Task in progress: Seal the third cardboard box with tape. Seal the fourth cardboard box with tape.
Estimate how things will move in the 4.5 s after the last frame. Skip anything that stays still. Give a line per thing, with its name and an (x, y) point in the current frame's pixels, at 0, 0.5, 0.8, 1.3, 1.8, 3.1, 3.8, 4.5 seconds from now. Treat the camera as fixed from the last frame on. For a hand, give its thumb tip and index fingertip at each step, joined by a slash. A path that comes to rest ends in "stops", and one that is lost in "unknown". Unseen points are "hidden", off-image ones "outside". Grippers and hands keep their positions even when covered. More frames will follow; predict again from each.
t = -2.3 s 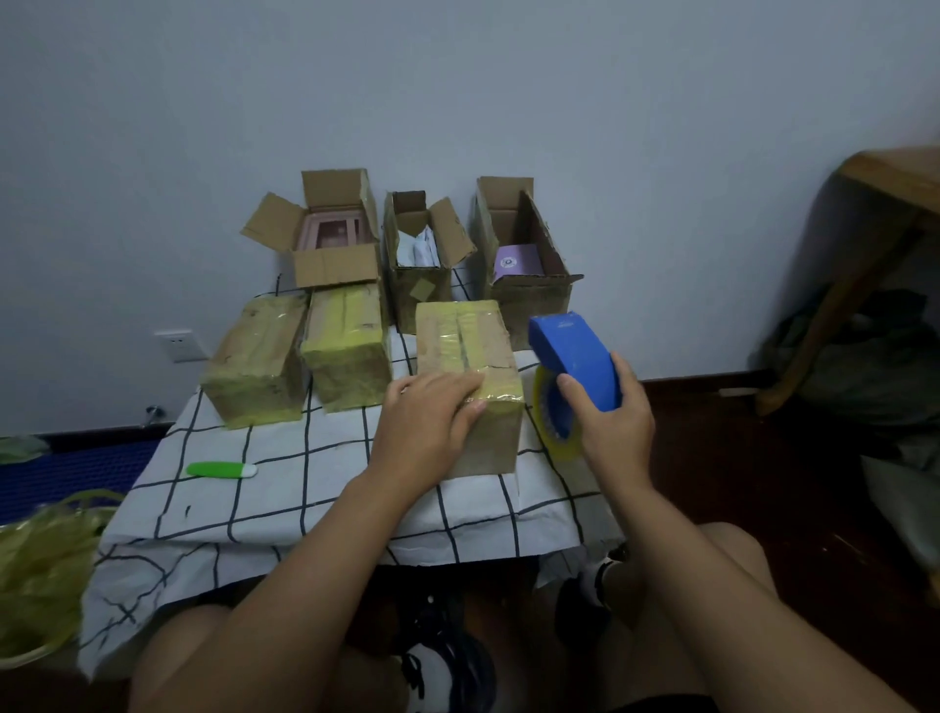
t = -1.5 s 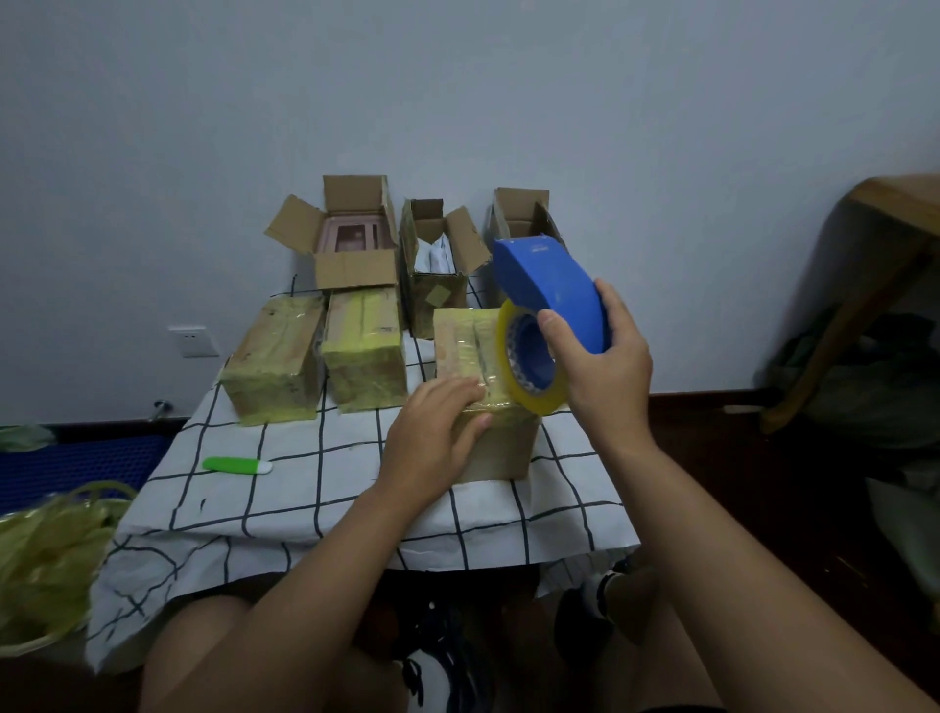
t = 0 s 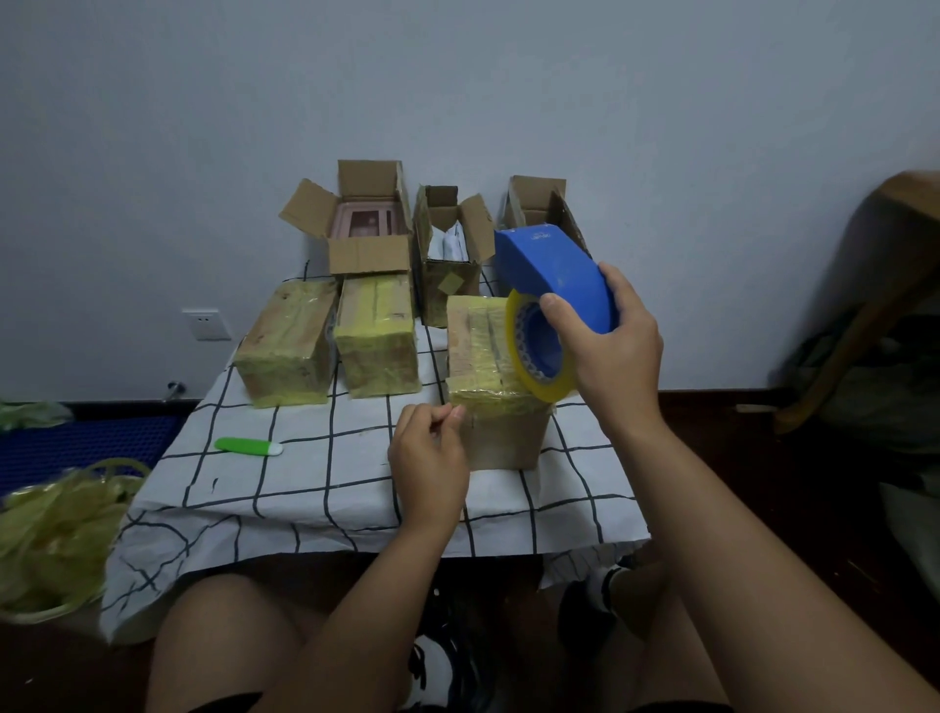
blue tape dispenser with yellow tape: (552, 301) (550, 302) (552, 302) (556, 300) (631, 357) (642, 341) (402, 199) (334, 125)
small taped cardboard box: (496, 384) (496, 384) (496, 384) (496, 384) (498, 369) (503, 376) (186, 253) (215, 206)
left hand: (454, 412)/(455, 420) (453, 394)/(449, 383) (455, 397)/(460, 381) (506, 399)/(501, 398) (544, 411)/(553, 379) (535, 412)/(528, 353) (221, 280)/(191, 209) (237, 227)/(226, 189)
right hand: (548, 293)/(594, 264) (546, 291)/(589, 261) (548, 293)/(594, 263) (554, 292)/(595, 265) (630, 347)/(670, 332) (637, 335)/(687, 312) (382, 184)/(454, 145) (324, 117)/(372, 89)

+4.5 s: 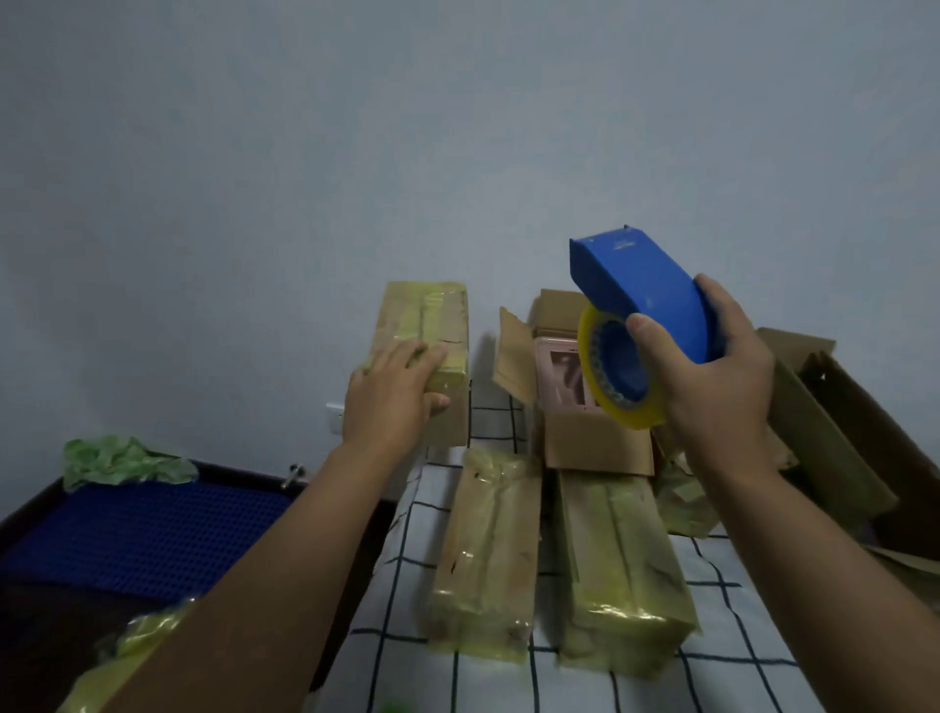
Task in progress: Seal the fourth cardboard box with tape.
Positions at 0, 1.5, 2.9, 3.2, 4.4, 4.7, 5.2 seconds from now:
blue tape dispenser with yellow tape: (640, 316) (729, 326) outside outside hidden hidden hidden
small taped cardboard box: (423, 360) (484, 390) stops
larger cardboard box containing a pink item: (582, 397) (581, 391) (690, 343) (731, 329) outside outside outside
left hand: (445, 391)/(440, 342) (609, 422)/(604, 381) (771, 420)/(782, 384) (829, 421)/(833, 389) outside outside outside
right hand: (643, 315)/(703, 272) (736, 324)/(797, 284) outside outside unknown

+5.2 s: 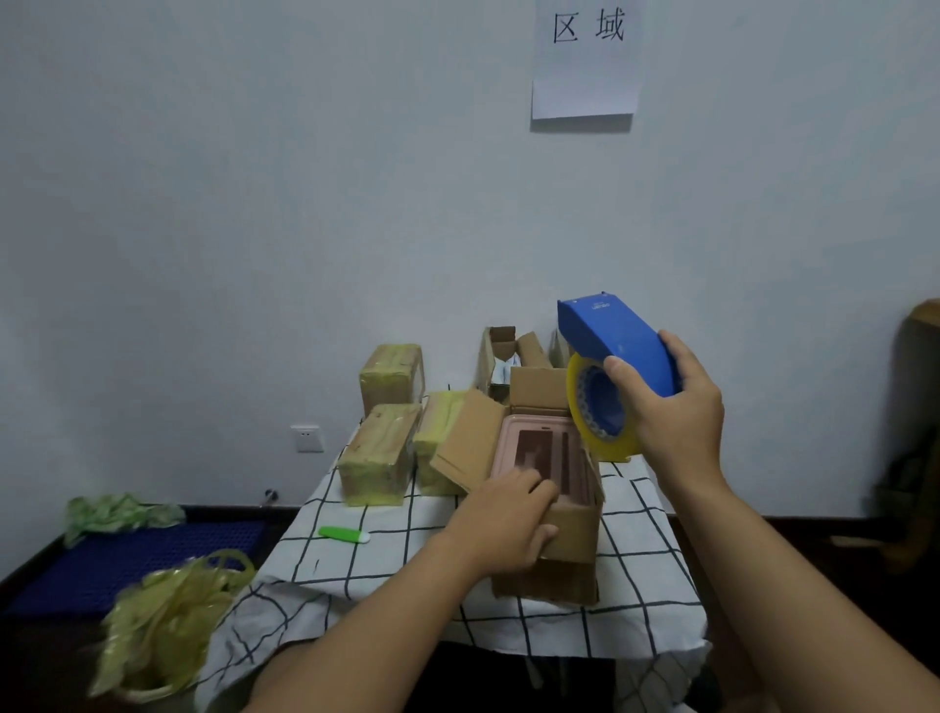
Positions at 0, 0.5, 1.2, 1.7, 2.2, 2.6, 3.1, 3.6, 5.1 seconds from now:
blue tape dispenser with yellow tape: (614, 366) (639, 367) (649, 340) (641, 337) (643, 329) (596, 325) (650, 354) (633, 367) (651, 373)
left hand: (560, 525)/(551, 497) (541, 526)/(548, 486) (545, 451)/(525, 408) (553, 471)/(547, 381) (555, 391)/(541, 355) (552, 400)/(542, 366) (572, 466)/(546, 430) (571, 464)/(543, 431) (588, 505)/(572, 455)
right hand: (613, 358)/(661, 329) (643, 356)/(692, 327) (652, 335)/(700, 309) (646, 332)/(690, 304) (646, 326)/(686, 301) (599, 327)/(630, 296) (653, 349)/(692, 326) (641, 362)/(673, 341) (662, 364)/(693, 347)

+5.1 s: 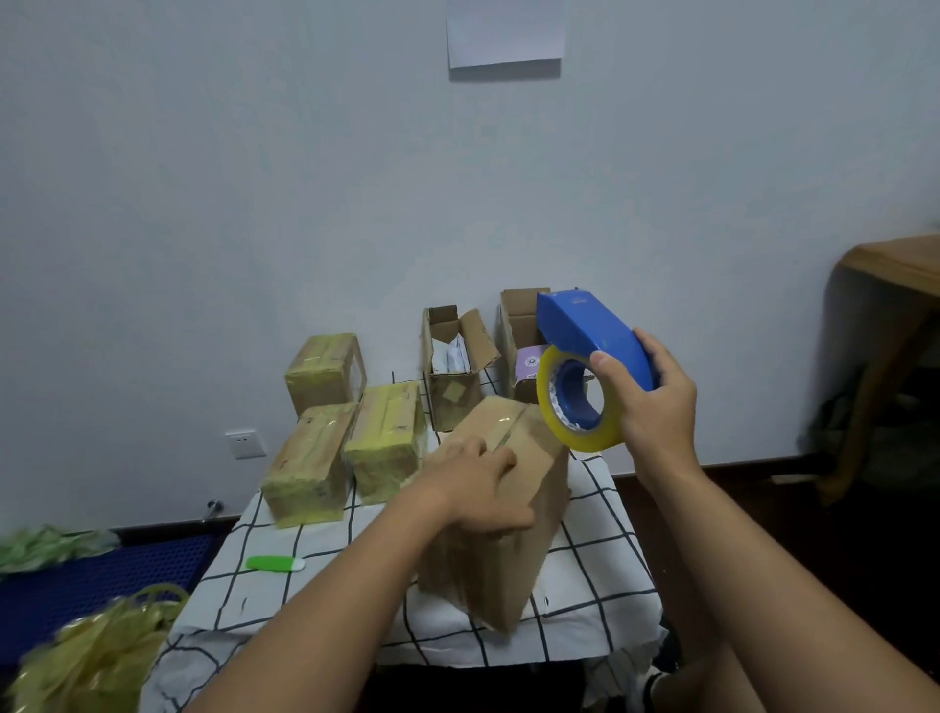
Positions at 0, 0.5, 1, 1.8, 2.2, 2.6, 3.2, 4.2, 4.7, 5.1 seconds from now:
blue tape dispenser with yellow tape: (590, 362) (515, 383) (488, 396) (482, 397) (474, 402) (511, 398) (491, 415) (492, 419) (495, 421) (504, 415)
left hand: (531, 514)/(514, 455) (441, 501)/(488, 463) (413, 357)/(436, 386) (417, 401)/(423, 402) (403, 412)/(405, 415) (380, 418)/(380, 425) (382, 460)/(380, 467) (439, 477)/(407, 439) (434, 473)/(391, 426) (460, 476)/(418, 418)
right hand: (601, 353)/(634, 328) (520, 383)/(533, 336) (507, 384)/(498, 352) (497, 384)/(486, 351) (481, 392)/(471, 353) (505, 376)/(488, 348) (483, 391)/(461, 374) (476, 393)/(461, 377) (478, 398)/(463, 372) (489, 396)/(473, 373)

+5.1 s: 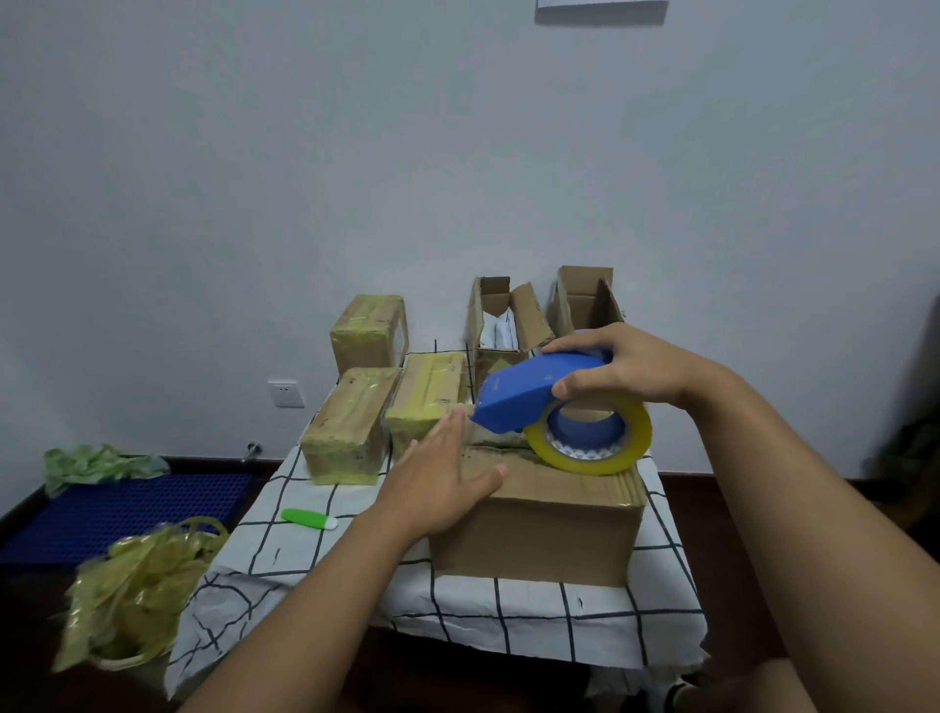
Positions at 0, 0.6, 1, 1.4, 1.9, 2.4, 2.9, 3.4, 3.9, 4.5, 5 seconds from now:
blue tape dispenser with yellow tape: (564, 406) (609, 410) (594, 413) (586, 414) (664, 420) (671, 439) (672, 445) (624, 456) (692, 489) (717, 515) (672, 506)
larger cardboard box containing a pink item: (538, 500) (540, 497) (526, 500) (515, 499) (516, 503) (519, 501) (515, 500) (473, 503) (485, 512) stops
left hand: (507, 464)/(467, 395) (519, 468)/(488, 415) (513, 506)/(486, 418) (544, 518)/(508, 425) (543, 519)/(503, 424) (561, 519)/(538, 431) (634, 517)/(573, 431) (584, 516)/(556, 445) (588, 522)/(584, 445) (590, 505)/(591, 443) (586, 556)/(597, 476)
right hand: (550, 383)/(534, 355) (585, 384)/(572, 359) (569, 383)/(556, 365) (559, 382)/(550, 368) (640, 393)/(620, 369) (661, 420)/(631, 383) (672, 429)/(645, 389) (632, 451)/(613, 400) (709, 493)/(680, 434) (732, 516)/(692, 454) (660, 492)/(633, 456)

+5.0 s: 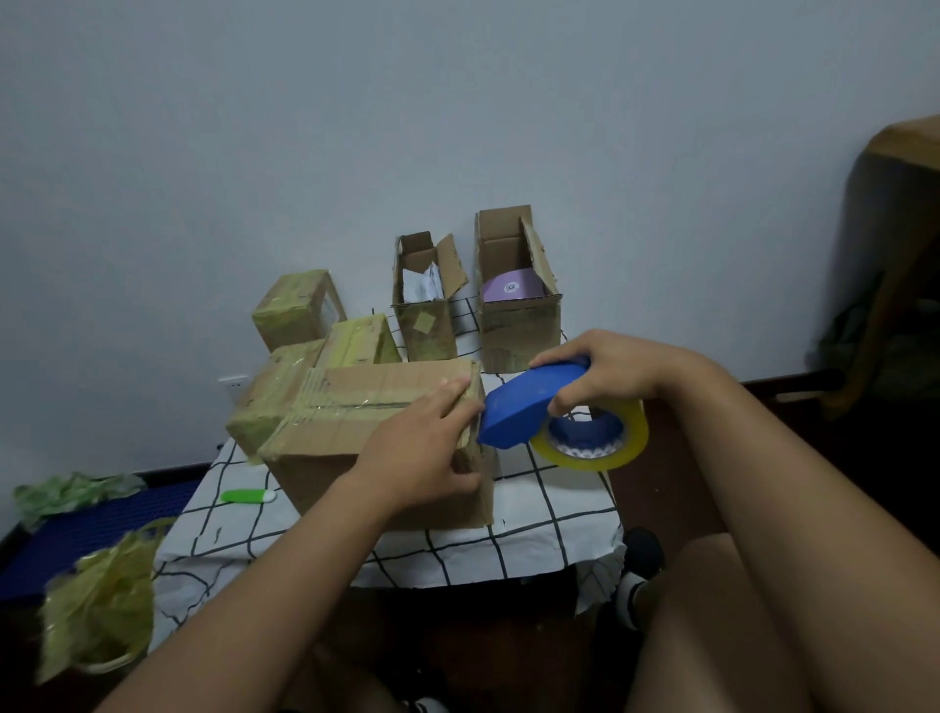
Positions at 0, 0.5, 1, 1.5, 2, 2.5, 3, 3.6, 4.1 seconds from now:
blue tape dispenser with yellow tape: (561, 415) (567, 424) (551, 413) (554, 383) (590, 367) (554, 369) (547, 358) (532, 389) (536, 402)
larger cardboard box containing a pink item: (382, 447) (381, 446) (379, 446) (381, 447) (463, 454) (461, 441) (443, 418) (443, 408) (440, 407)
left hand: (487, 474)/(492, 400) (481, 478)/(491, 413) (483, 475)/(487, 417) (479, 469)/(478, 429) (493, 536)/(526, 486) (455, 458)/(462, 400) (446, 458)/(447, 402) (471, 373)/(448, 339) (480, 411)/(449, 416)
right hand: (547, 403)/(524, 375) (539, 421)/(532, 387) (531, 396)/(550, 357) (543, 365)/(573, 338) (578, 350)/(617, 323) (543, 354)/(584, 319) (535, 350)/(579, 315) (520, 400)/(565, 366) (521, 421)/(567, 383)

